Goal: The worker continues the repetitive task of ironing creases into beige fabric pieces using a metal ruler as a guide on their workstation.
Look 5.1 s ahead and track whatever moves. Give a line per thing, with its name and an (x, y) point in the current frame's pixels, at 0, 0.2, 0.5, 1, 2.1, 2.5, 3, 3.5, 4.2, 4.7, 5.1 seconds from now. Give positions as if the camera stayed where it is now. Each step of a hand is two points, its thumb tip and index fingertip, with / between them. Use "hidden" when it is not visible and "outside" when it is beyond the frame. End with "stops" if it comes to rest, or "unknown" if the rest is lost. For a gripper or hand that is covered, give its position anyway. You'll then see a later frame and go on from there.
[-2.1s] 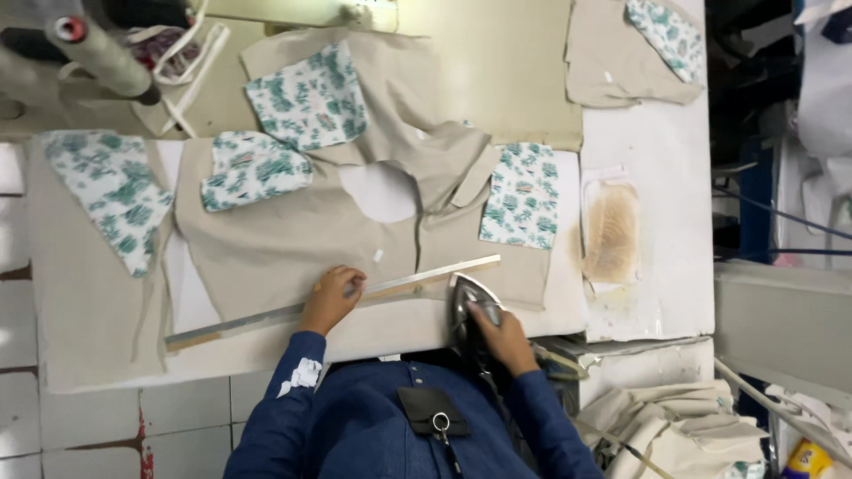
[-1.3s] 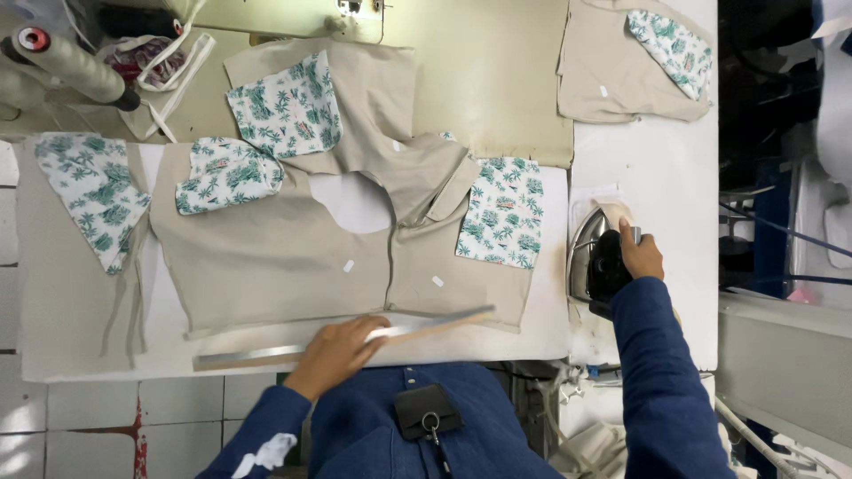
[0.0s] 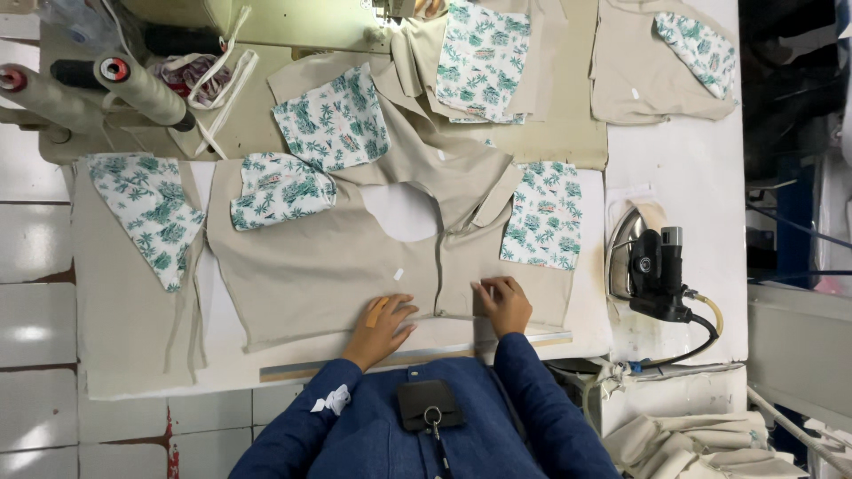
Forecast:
beige garment with floral pockets: (413, 253) (412, 251) (411, 250) (407, 249) (427, 243) (467, 255) (483, 228) (459, 321) (408, 197) (407, 195) (408, 244)
left hand: (413, 329)/(416, 312) (411, 327)/(415, 313) (399, 303)/(399, 293) (320, 285)/(325, 256) (390, 320)/(393, 319) (510, 215)/(499, 189) (378, 190)/(362, 148) unknown
right hand: (476, 286)/(483, 285) (482, 282)/(487, 287) (512, 272)/(515, 275) (478, 283)/(478, 270) (441, 299)/(438, 282) (473, 357)/(488, 343) (630, 318)/(629, 322) (631, 269)/(627, 264) (499, 242)/(515, 224) (544, 205)/(551, 209) (570, 282)/(573, 283)

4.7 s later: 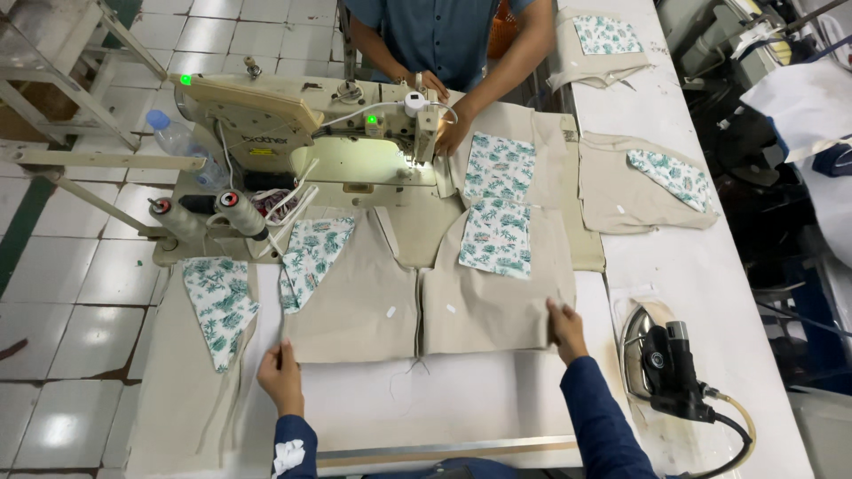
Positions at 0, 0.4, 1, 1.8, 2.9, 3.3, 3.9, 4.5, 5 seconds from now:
black steam iron: (658, 362) (658, 362) (658, 362) (658, 362) (658, 362) (658, 362) (660, 362) (619, 437) (576, 434)
long metal ruler: (446, 447) (446, 447) (446, 447) (448, 392) stops
beige garment with floral pockets: (426, 293) (427, 338) stops
left hand: (283, 342)/(291, 357) (282, 411)/(281, 418) (371, 399)/(360, 378) (423, 389)/(408, 380) (556, 414)/(551, 411) (560, 410)/(564, 412) (551, 410)/(562, 415) (552, 412)/(554, 411) (496, 405)/(492, 400)
right hand: (549, 302)/(559, 307) (585, 378)/(590, 381) (521, 416)/(528, 391) (520, 398)/(518, 388) (572, 422)/(580, 408) (586, 416)/(587, 407) (667, 319)/(664, 335) (604, 449)/(617, 444) (557, 443)/(568, 436)

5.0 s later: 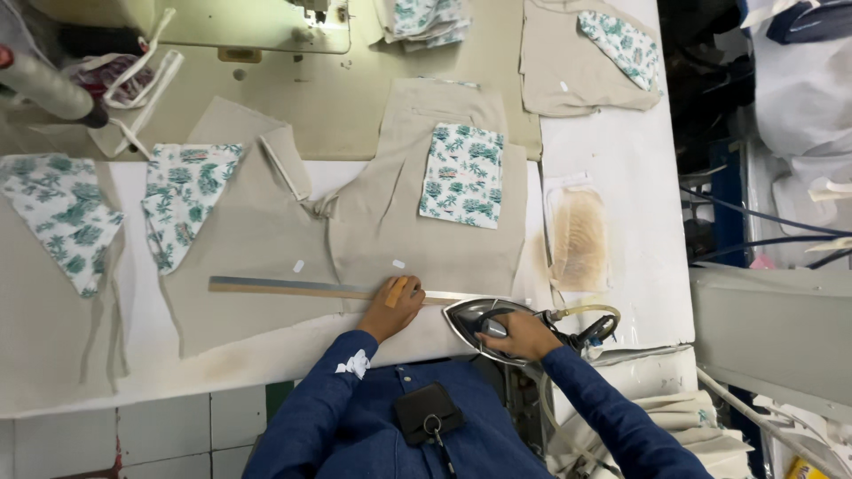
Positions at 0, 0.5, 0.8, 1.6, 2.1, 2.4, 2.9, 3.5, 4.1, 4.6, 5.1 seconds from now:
black steam iron: (493, 329) (449, 333) (418, 327) (366, 326) (368, 319) (369, 320) (361, 326) (333, 326) (305, 330) (279, 342) (242, 345)
long metal ruler: (370, 293) (369, 296) (364, 293) (361, 300) (352, 293) (290, 306) (282, 312) (272, 311) (266, 312) (256, 317) (249, 320)
left hand: (420, 305)/(415, 301) (389, 304)/(380, 302) (346, 313)/(340, 304) (326, 296)/(325, 293) (308, 305)/(308, 304) (240, 321)/(241, 318) (293, 322)/(287, 322) (266, 324)/(259, 327) (228, 337)/(216, 337) (211, 336)/(200, 343) (181, 335)/(178, 342)
right hand: (474, 338)/(487, 329) (423, 343)/(441, 334) (391, 338)/(412, 331) (333, 342)/(361, 330) (337, 343)/(364, 331) (335, 342)/(363, 330) (330, 351)/(355, 335) (294, 357)/(323, 341) (250, 360)/(287, 345) (224, 374)/(265, 355) (170, 385)/(210, 358)

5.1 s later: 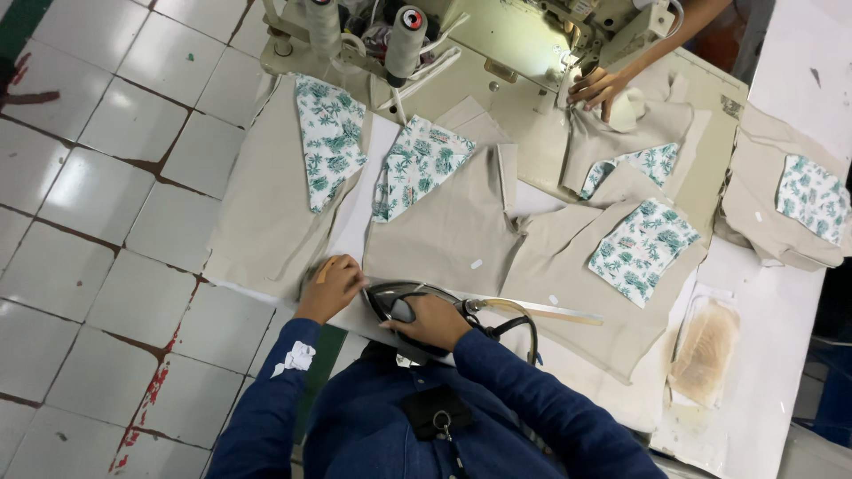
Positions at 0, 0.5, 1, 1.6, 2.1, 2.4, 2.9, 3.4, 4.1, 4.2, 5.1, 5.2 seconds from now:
black steam iron: (410, 310) (381, 300) (478, 327) (686, 376) (701, 380) (701, 380) (701, 380) (701, 380) (701, 380) (701, 380) (655, 365) (625, 343)
long metal ruler: (453, 297) (457, 296) (464, 296) (492, 325) (452, 342) stops
beige garment with floral pockets: (519, 253) (519, 253) (519, 253) (519, 253) (519, 253) (515, 247) (532, 227) (582, 211) (502, 262) (508, 260) (481, 269) (479, 268)
left hand: (365, 278)/(353, 281) (282, 321)/(285, 315) (426, 272)/(430, 264) (495, 345)/(494, 321) (457, 184)/(470, 169) (436, 156)/(438, 143) (465, 142)/(458, 129) (508, 116)/(481, 103) (489, 342)/(496, 356) (504, 337)/(507, 347) (432, 326)/(406, 318) (429, 326)/(404, 316)
right hand: (381, 323)/(404, 313) (344, 317)/(370, 307) (473, 316)/(485, 320) (740, 342)/(722, 369) (634, 246)/(655, 207) (635, 241)/(644, 233) (641, 211)/(647, 189) (666, 258)/(658, 223) (502, 360)/(529, 328) (505, 340)/(502, 332) (670, 348)/(670, 345) (640, 326)/(642, 324)

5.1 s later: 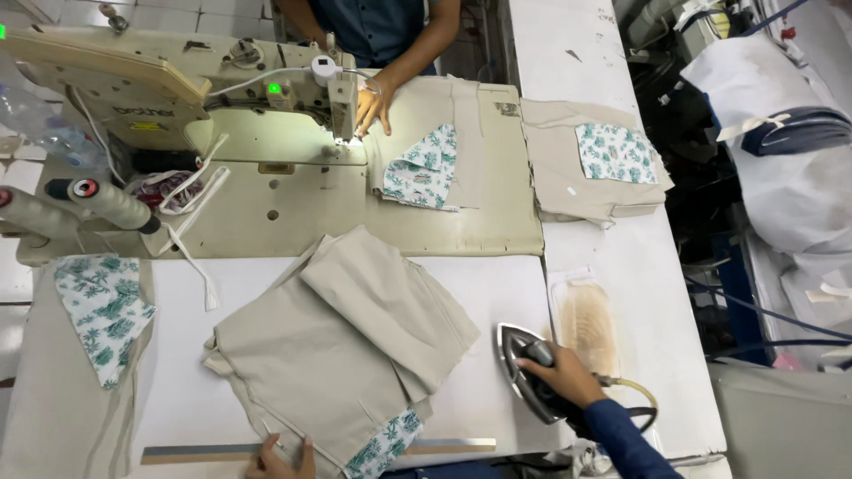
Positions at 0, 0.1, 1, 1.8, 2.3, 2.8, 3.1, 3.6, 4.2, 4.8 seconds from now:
black steam iron: (535, 373) (497, 364) (524, 358) (599, 352) stops
beige garment with floral pockets: (339, 353) (338, 352) (341, 350) (314, 364) (357, 395) outside outside outside stops
beige garment with floral pockets: (80, 366) (80, 366) (80, 366) (80, 366) (80, 366) (80, 366) (80, 366) (80, 366) (80, 366) (120, 366)
left hand: (309, 435)/(279, 439) (307, 436)/(277, 438) (303, 433)/(282, 431) (301, 409)/(296, 398) (376, 448)/(371, 395) outside/(391, 476) (402, 420)/(414, 418) (368, 412)/(380, 400) outside outside/(140, 470)
right hand: (518, 358)/(526, 351) (480, 350)/(492, 343) (509, 340)/(520, 340) (367, 374)/(359, 367) (438, 441)/(415, 418) outside outside outside (228, 413)/(233, 408) (91, 397)/(98, 401)

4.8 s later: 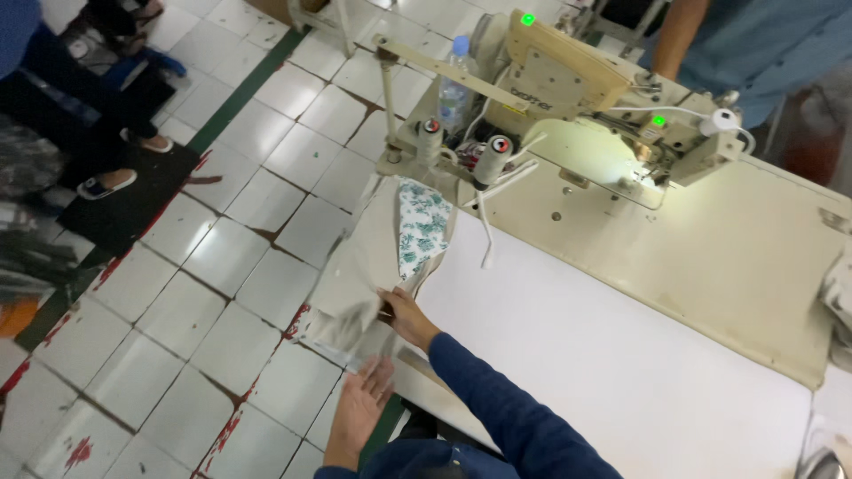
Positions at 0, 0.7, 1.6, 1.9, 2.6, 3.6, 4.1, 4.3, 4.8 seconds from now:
long metal ruler: (426, 371) (426, 371) (426, 371) (426, 371) (599, 455) (581, 401) stops
beige garment with floral pockets: (379, 273) (632, 402) (767, 338) (598, 352) (573, 341) stops
left hand: (362, 364)/(384, 361) (451, 363)/(437, 354) (448, 272)/(438, 280) (424, 331)/(412, 347) (581, 449)/(570, 440) outside outside outside (648, 469)/(645, 459)
right hand: (384, 290)/(387, 295) outside outside (722, 474)/outside outside outside outside outside outside

